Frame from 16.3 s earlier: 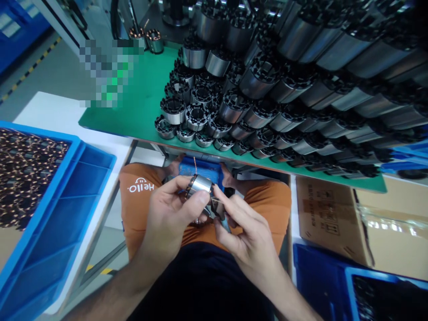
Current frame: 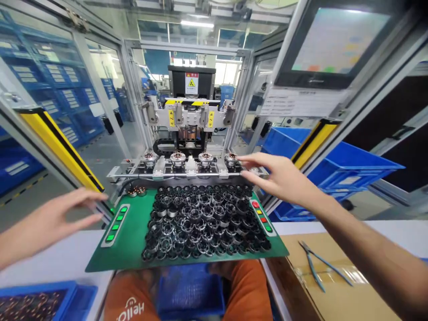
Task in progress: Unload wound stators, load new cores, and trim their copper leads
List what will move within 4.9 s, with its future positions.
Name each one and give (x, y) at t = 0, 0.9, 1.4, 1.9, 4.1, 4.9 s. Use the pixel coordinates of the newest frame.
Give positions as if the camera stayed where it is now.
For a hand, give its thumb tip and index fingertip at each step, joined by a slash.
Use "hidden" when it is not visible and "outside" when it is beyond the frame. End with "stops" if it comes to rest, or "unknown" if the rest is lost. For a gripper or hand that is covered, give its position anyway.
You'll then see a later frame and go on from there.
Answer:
copper-wound steel stator: (148, 157) (148, 158) (123, 186) (113, 229) hidden hidden
copper-wound steel stator: (178, 158) (177, 157) (164, 148) hidden hidden hidden
copper-wound steel stator: (205, 158) (205, 158) (205, 158) (205, 158) (119, 236) hidden
copper-wound steel stator: (233, 159) (233, 159) (233, 159) (233, 159) (125, 224) hidden
right hand: (241, 173)/(235, 163) (175, 171)/(179, 169) (160, 158)/(166, 161) unknown

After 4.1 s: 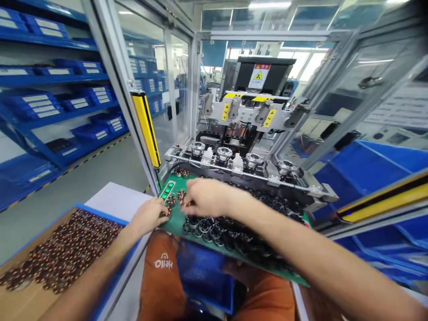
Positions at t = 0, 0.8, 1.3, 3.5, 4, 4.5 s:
black and silver stator core: hidden (194, 188) (203, 186) (147, 208) (158, 184) (169, 160)
black and silver stator core: hidden (217, 189) (223, 187) (356, 292) (354, 288) (312, 180)
left hand: (166, 216)/(164, 217) (197, 195)/(199, 182) (208, 197)/(208, 177) (152, 208)/(147, 202) unknown
right hand: (186, 210)/(192, 208) (215, 194)/(218, 185) (220, 194)/(219, 178) (345, 286)/(355, 286) (337, 282)/(345, 279) (308, 188)/(310, 176)

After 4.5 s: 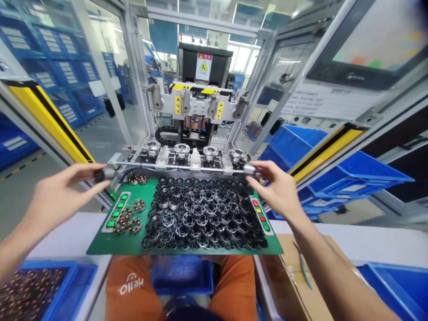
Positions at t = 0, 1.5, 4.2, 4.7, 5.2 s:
black and silver stator core: (102, 175) (153, 149) (152, 145) stops
black and silver stator core: (251, 169) (179, 149) (183, 148) stops
black and silver stator core: hidden hidden (290, 246) (286, 245) (265, 163)
left hand: (110, 180)/(106, 170) (156, 155)/(156, 140) unknown
right hand: (248, 177)/(250, 165) (178, 158)/(178, 149) (289, 243)/(289, 239) (277, 243)/(284, 241) (265, 169)/(267, 160)

